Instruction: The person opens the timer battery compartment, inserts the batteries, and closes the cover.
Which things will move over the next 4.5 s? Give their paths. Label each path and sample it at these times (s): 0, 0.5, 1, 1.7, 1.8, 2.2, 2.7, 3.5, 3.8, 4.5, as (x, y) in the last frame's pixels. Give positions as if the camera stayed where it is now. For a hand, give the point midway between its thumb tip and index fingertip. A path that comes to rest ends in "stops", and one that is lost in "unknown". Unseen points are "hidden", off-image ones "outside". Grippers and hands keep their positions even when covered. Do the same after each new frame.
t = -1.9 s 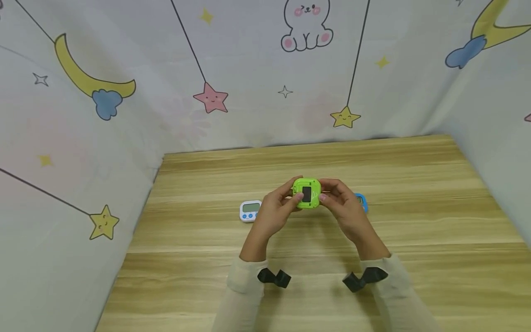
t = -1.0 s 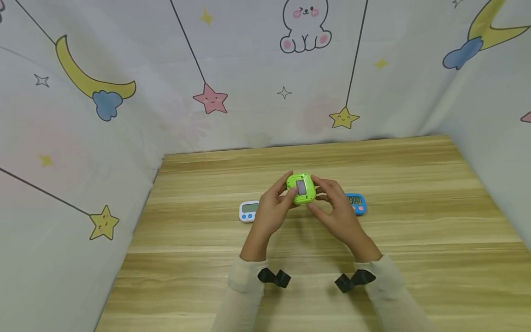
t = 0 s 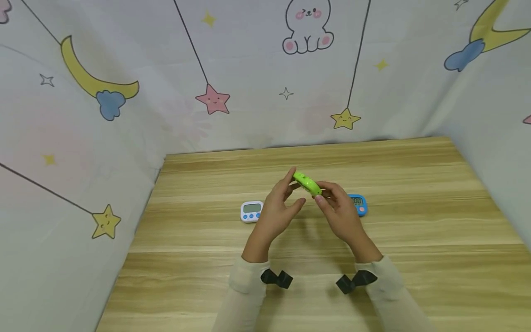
green digital timer: (307, 184) (311, 185) (311, 189) (313, 195) (313, 196) (303, 203) (302, 206) stops
white digital timer: (252, 211) (252, 211) (252, 211) (252, 211) (252, 211) (252, 211) (256, 209) (267, 195) (291, 192) (303, 193)
left hand: (295, 183) (298, 185) (298, 189) (300, 194) (297, 193) (261, 202) (257, 209) (268, 194) (289, 192) (288, 192)
right hand: (310, 189) (319, 181) (312, 190) (310, 196) (310, 196) (301, 203) (300, 206) (303, 192) (302, 195) (305, 191)

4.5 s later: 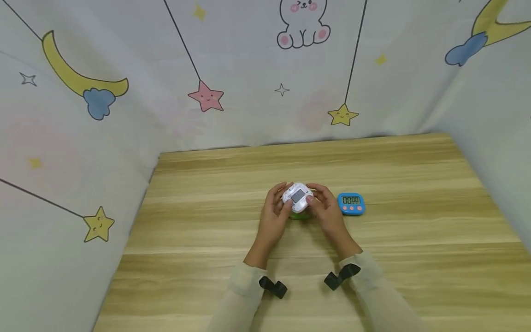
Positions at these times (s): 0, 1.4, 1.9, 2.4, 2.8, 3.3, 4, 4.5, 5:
white digital timer: (298, 196) (301, 206) (301, 206) (301, 207) (297, 207) (273, 195) (264, 192) (263, 192) (260, 191)
white battery cover: hidden (311, 206) (311, 206) (313, 206) (310, 206) (298, 214) (287, 241) stops
left hand: (284, 192) (291, 199) (290, 199) (290, 199) (286, 199) (262, 188) (253, 186) (251, 186) (248, 185)
right hand: (302, 191) (300, 194) (301, 194) (303, 193) (303, 195) (292, 204) (279, 232) (274, 222) (266, 209)

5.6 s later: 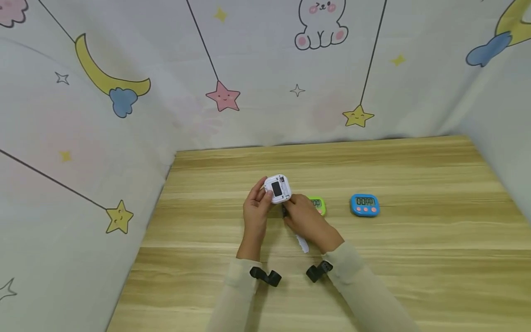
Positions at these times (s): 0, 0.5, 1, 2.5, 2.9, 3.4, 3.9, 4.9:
white digital timer: (278, 189) (279, 189) (289, 195) (293, 196) (293, 197) (295, 198) (297, 200) (293, 199)
small black battery: (285, 210) (293, 207) (304, 201) (302, 197) (302, 198) (303, 197) (305, 198) (301, 198)
left hand: (264, 184) (267, 184) (277, 188) (282, 190) (282, 190) (284, 191) (287, 193) (282, 191)
right hand: (279, 207) (288, 206) (297, 201) (297, 200) (296, 199) (299, 196) (299, 196) (301, 204)

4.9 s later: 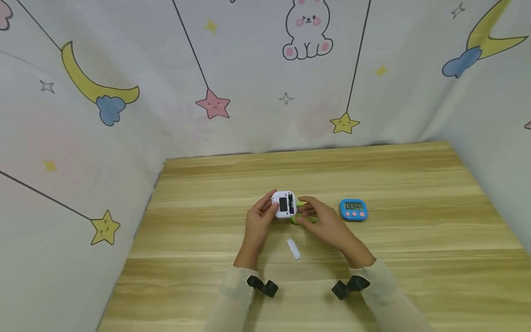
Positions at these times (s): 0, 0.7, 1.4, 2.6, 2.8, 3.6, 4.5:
white digital timer: (284, 204) (281, 203) (282, 203) (288, 205) (291, 206) stops
white battery cover: (294, 249) (294, 249) (293, 249) (302, 208) stops
left hand: (272, 196) (269, 195) (270, 195) (277, 198) (280, 198) stops
right hand: (292, 209) (287, 243) (287, 247) (297, 202) stops

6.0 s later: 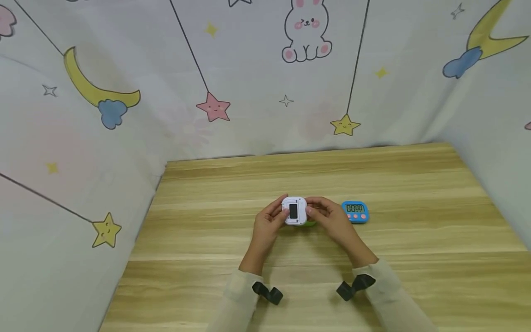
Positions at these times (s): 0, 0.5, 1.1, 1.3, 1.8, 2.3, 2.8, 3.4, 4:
white digital timer: (294, 210) (293, 210) (294, 207) (294, 207) (294, 207) (297, 207) (301, 209) (298, 211) (282, 218)
left hand: (283, 203) (282, 201) (283, 201) (283, 200) (286, 201) (287, 203) (290, 206) (289, 209) (274, 217)
right hand: (299, 204) (297, 204) (297, 204) (297, 203) (292, 209) (293, 208) (298, 209) (296, 211) (280, 217)

